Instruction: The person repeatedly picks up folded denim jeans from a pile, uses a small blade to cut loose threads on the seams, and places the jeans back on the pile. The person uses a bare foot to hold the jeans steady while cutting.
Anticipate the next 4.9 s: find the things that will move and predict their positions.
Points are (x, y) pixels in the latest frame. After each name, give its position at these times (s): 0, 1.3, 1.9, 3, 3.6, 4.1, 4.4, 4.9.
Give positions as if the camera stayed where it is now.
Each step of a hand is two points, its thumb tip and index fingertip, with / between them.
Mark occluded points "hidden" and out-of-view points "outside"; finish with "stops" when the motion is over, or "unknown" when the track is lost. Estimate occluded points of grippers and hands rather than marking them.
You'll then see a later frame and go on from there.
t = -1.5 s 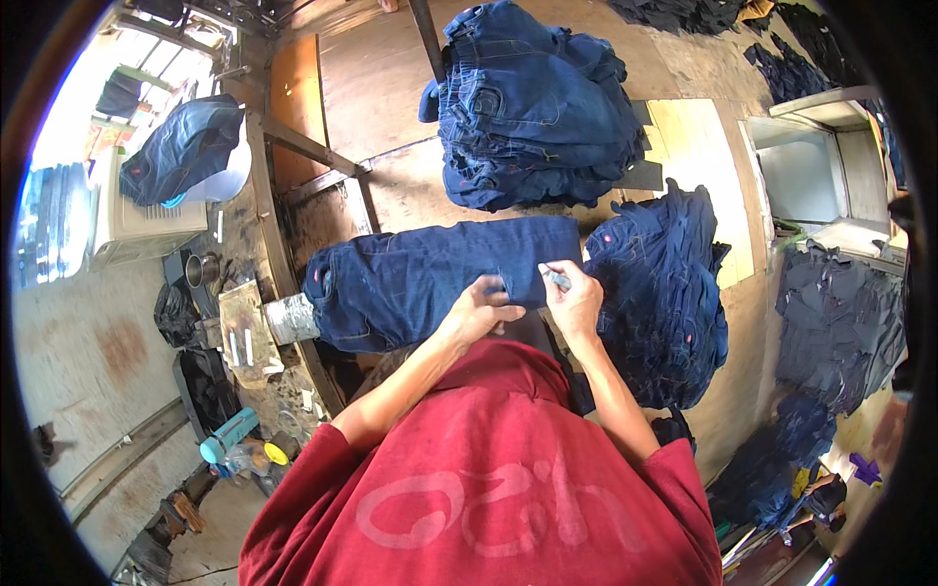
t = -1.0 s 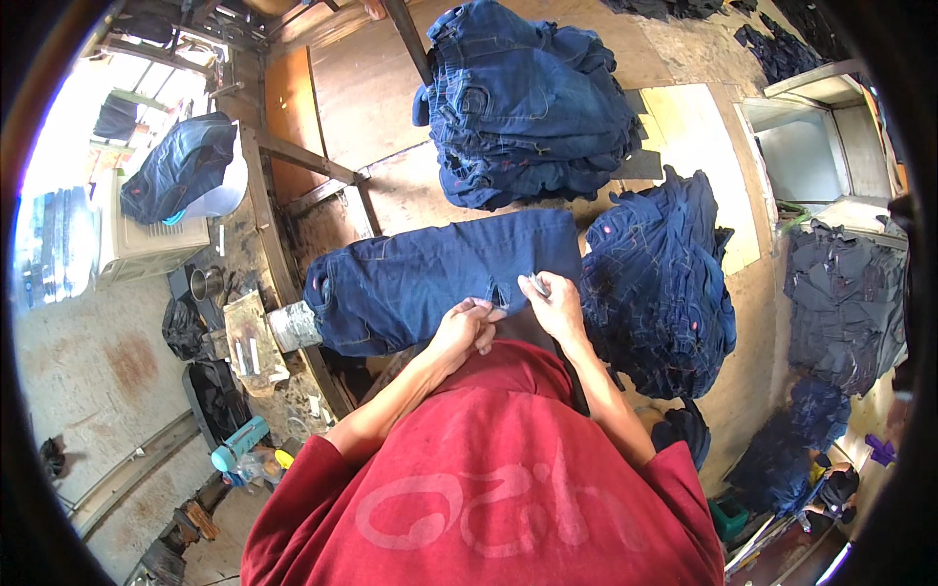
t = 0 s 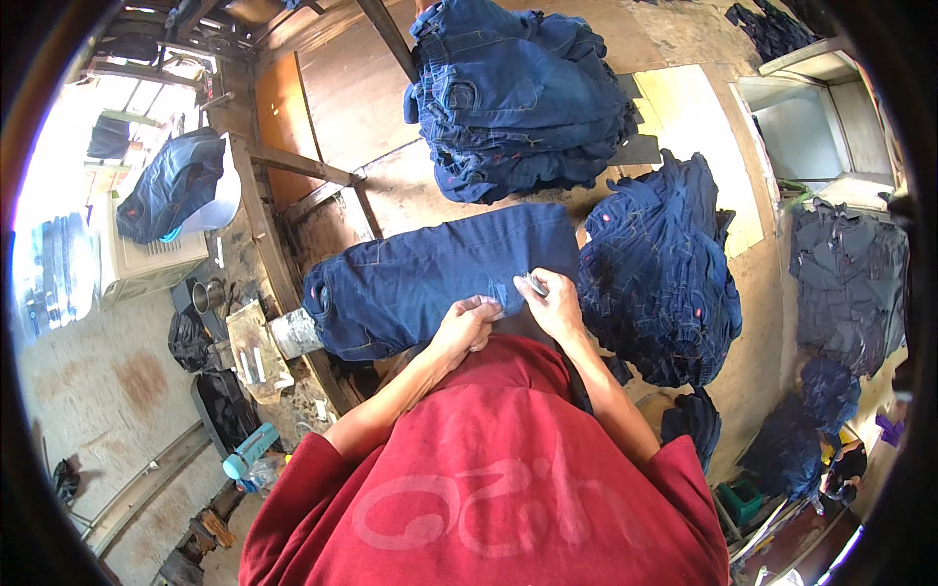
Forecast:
blue denim jeans: (437, 275) (493, 265) (571, 226) (420, 287) (419, 287) (415, 277) (439, 297) (454, 289)
small blade: (535, 284) (652, 231) (566, 295) (493, 308) (396, 285) (402, 265) (499, 263) (629, 266)
left hand: (493, 305)/(494, 310) (418, 338)/(390, 334) (548, 192)/(580, 197) (297, 337)/(278, 320) (442, 226)/(417, 236) (443, 209)/(421, 226) (451, 226)/(438, 244) (457, 210)/(441, 207)
right hand: (515, 279)/(537, 295) (646, 219)/(643, 246) (523, 294)/(566, 288) (488, 312)/(491, 317) (400, 296)/(395, 283) (407, 272)/(409, 258) (602, 261)/(600, 284) (617, 253)/(625, 266)

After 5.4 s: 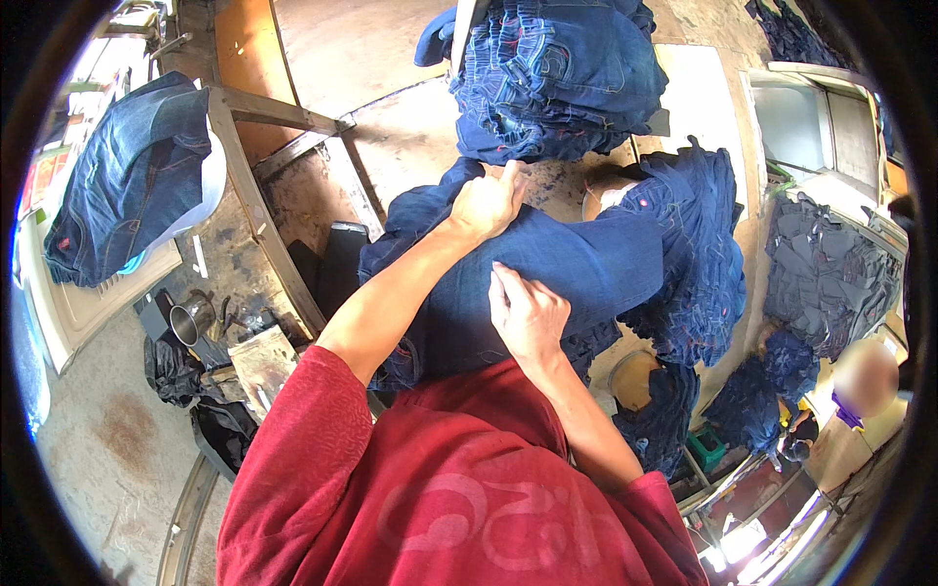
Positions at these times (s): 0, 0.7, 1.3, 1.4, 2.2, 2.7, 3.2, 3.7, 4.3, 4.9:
blue denim jeans: (506, 271) (512, 271) (509, 280) (510, 278) (512, 279) (512, 286) (494, 294) (500, 287) (498, 286) (488, 287)
small blade: (498, 271) (500, 279) (511, 304) (512, 308) (514, 294) (554, 292) (524, 294) (521, 294) (530, 306) (514, 289)
left hand: (525, 185)/(513, 166) (523, 187)/(513, 175) (521, 188)/(515, 176) (524, 187)/(513, 178) (521, 185)/(518, 172) (524, 192)/(511, 178) (466, 310)/(462, 303) (474, 322)/(467, 319) (515, 331)/(501, 301) (475, 292)/(464, 290)
right hand: (495, 275)/(496, 268) (499, 289)/(500, 280) (514, 312)/(512, 305) (515, 314)/(514, 309) (517, 306)/(517, 306) (553, 304)/(559, 289) (526, 292)/(531, 291) (494, 303)/(503, 305) (508, 307)/(515, 309) (518, 285)/(516, 277)

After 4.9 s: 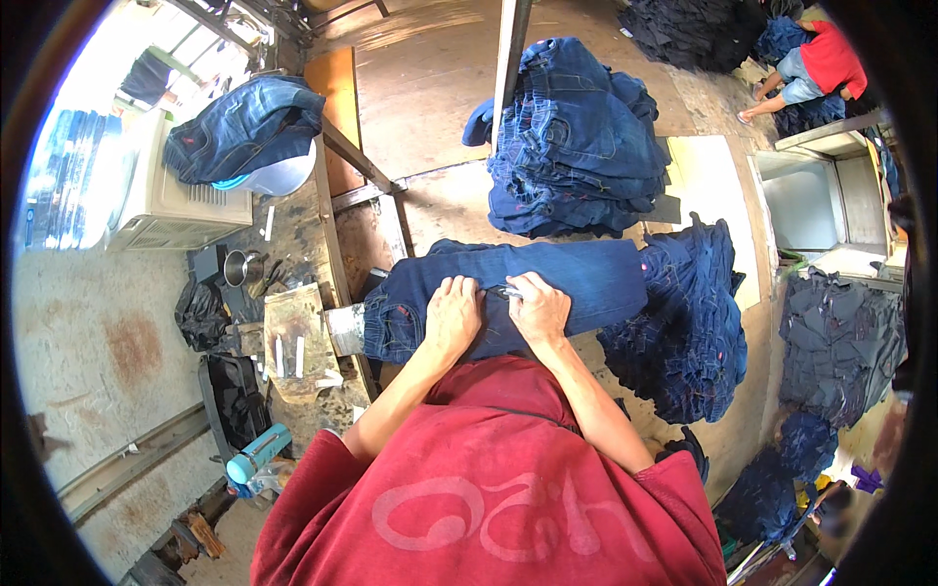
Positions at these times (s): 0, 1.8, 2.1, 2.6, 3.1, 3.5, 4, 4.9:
blue denim jeans: (491, 289) (497, 293) (495, 290) (497, 285) (483, 303) (528, 294) (742, 207) (584, 127)
blue denim jeans: (684, 322) (684, 322) (684, 322) (684, 322) (684, 322) (684, 322) (684, 322) (703, 322)
small blade: (511, 292) (550, 313) (550, 311) (520, 318) (654, 313) (717, 306) (874, 320) (741, 356)
left hand: (480, 293)/(471, 291) (504, 324)/(507, 331) (493, 334)/(496, 309) (489, 346)/(492, 293) (388, 267)/(371, 271) (458, 296)/(459, 287) (750, 130)/(743, 120) (625, 235)/(624, 227)
right hand: (515, 289)/(513, 281) (533, 307)/(540, 323) (541, 305)/(552, 313) (525, 314)/(539, 313) (646, 297)/(634, 311) (708, 285)/(704, 297) (881, 297)/(875, 296) (728, 364)/(744, 358)

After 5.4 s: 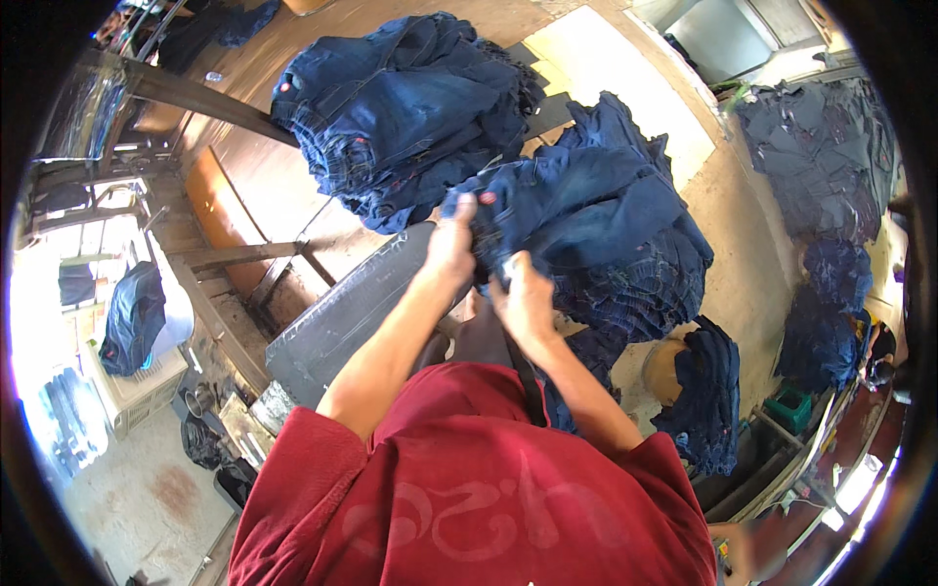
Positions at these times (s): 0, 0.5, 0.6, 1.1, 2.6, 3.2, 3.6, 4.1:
blue denim jeans: (564, 209) (393, 312) (382, 311) (397, 293) (423, 276) (391, 310) (369, 307) (365, 306)
small blade: (507, 271) (520, 272) (493, 298) (589, 207) (675, 118) (411, 310) (388, 279) (407, 308)
left hand: (466, 194)/(488, 199) (271, 338)/(284, 326) (264, 336)/(276, 327) (406, 310)/(387, 283) (399, 312)/(363, 277) (436, 242)/(399, 234) (419, 215)/(407, 209) (412, 208)/(404, 190)
right hand: (493, 279)/(510, 268) (491, 267)/(495, 278) (492, 257)/(475, 283) (597, 180)/(585, 183) (613, 101)/(633, 92) (412, 313)/(412, 293) (392, 287)/(387, 276) (409, 311)/(403, 298)

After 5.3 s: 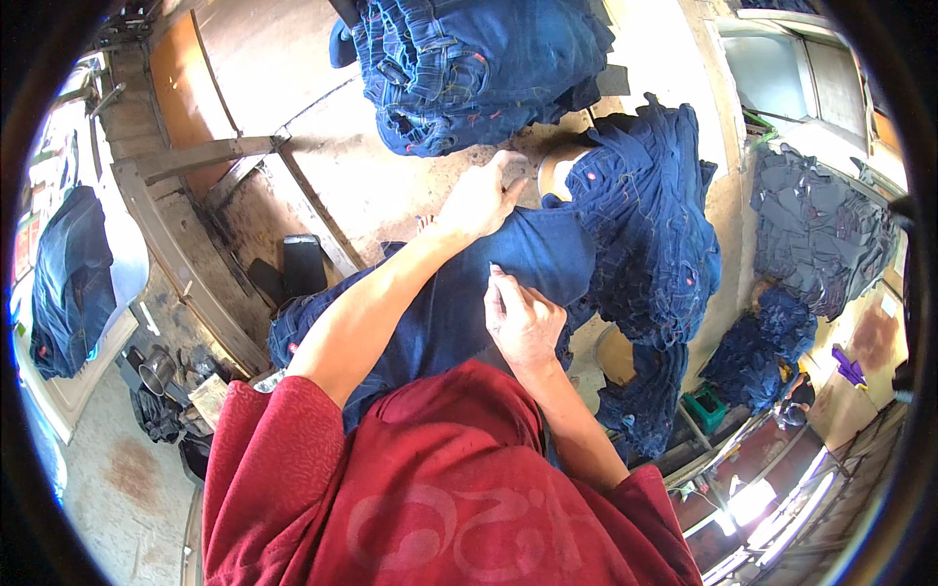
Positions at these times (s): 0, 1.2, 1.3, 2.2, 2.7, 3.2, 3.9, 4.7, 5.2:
blue denim jeans: (454, 296) (455, 301) (456, 300) (440, 290) (414, 321) (417, 313) (421, 306) stops
small blade: (495, 270) (503, 273) (505, 279) (620, 232) (453, 335) (383, 309) (389, 307) (391, 309) (395, 318)
left hand: (527, 183)/(511, 163) (525, 182)/(516, 163) (525, 181)/(516, 162) (431, 374)/(404, 331) (385, 287)/(371, 260) (386, 289)/(382, 268) (389, 288)/(385, 268) (392, 286)/(383, 266) (392, 287)/(381, 275)
right hand: (499, 288)/(499, 280) (506, 284)/(506, 284) (505, 283)/(506, 284) (597, 214)/(602, 235) (452, 331)/(458, 315) (388, 325)/(386, 316) (393, 322)/(391, 317) stops

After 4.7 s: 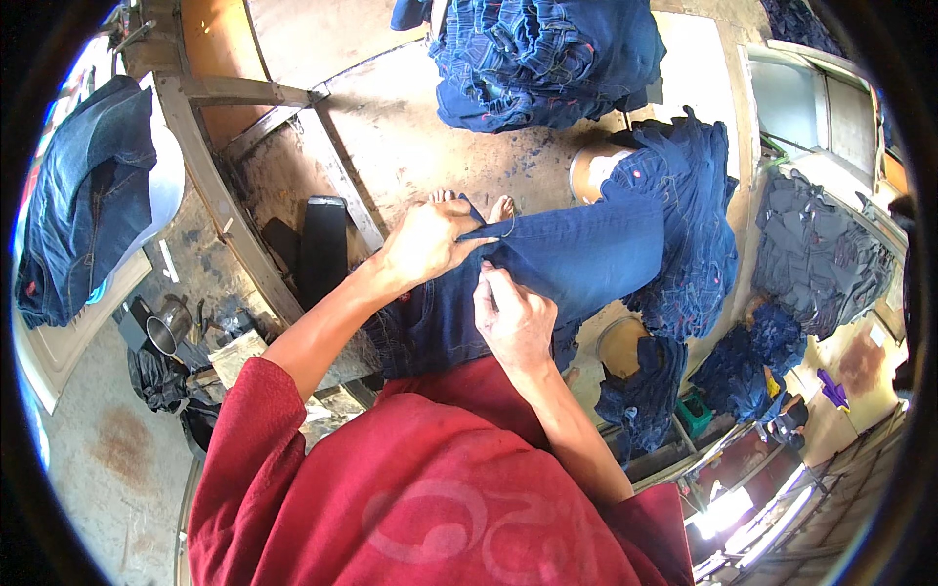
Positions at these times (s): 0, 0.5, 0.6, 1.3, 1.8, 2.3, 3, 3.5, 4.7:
small blade: (485, 267) (490, 277) (491, 266) (489, 281) (494, 294) (496, 279) (500, 282) (496, 285) (608, 311)
left hand: (482, 245)/(473, 223) (484, 245)/(471, 233) (482, 247)/(473, 229) (483, 243)/(473, 231) (478, 242)/(471, 226) (477, 241)/(472, 223) (480, 239)/(474, 224) (482, 237)/(476, 221) (410, 327)/(438, 300)
right hand: (488, 283)/(488, 276) (492, 284)/(491, 278) (493, 283)/(492, 277) (492, 298)/(492, 293) (496, 301)/(495, 292) (499, 296)/(498, 289) (501, 293)/(500, 286) (497, 295)/(497, 289) (606, 313)/(603, 300)

